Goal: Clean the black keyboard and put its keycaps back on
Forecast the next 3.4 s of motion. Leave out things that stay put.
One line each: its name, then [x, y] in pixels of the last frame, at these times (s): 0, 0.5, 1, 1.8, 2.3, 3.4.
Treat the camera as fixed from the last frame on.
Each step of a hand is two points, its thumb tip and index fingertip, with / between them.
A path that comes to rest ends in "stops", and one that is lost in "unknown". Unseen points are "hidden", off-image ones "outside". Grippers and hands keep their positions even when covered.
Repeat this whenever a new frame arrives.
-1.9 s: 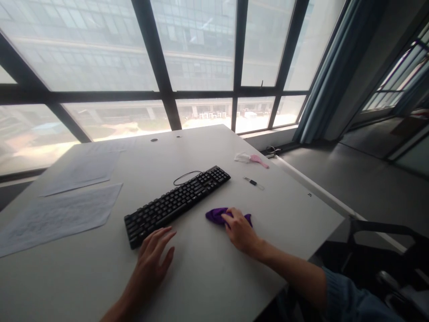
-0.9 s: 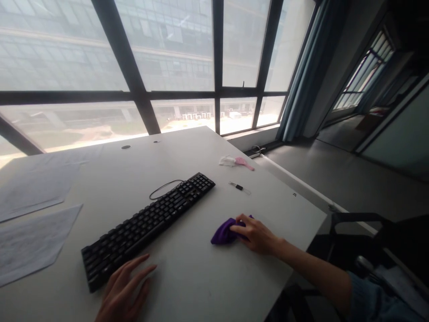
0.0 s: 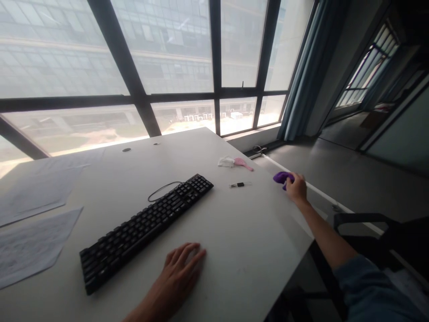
purple cloth: [283, 178] [286, 172] [309, 155] [261, 190] [242, 179] [218, 179]
black keyboard: [151, 226] [151, 226] [151, 226] [151, 226] [151, 226] [169, 211]
left hand: [194, 267]/[205, 251] [193, 268]/[204, 254] [192, 269]/[203, 254] [192, 269]/[204, 255] [192, 270]/[204, 256] [113, 248]/[104, 241]
right hand: [289, 178]/[289, 173] [288, 156]/[290, 157] [285, 143]/[287, 146] [235, 192]/[237, 184] [237, 181]/[238, 175] [216, 181]/[217, 179]

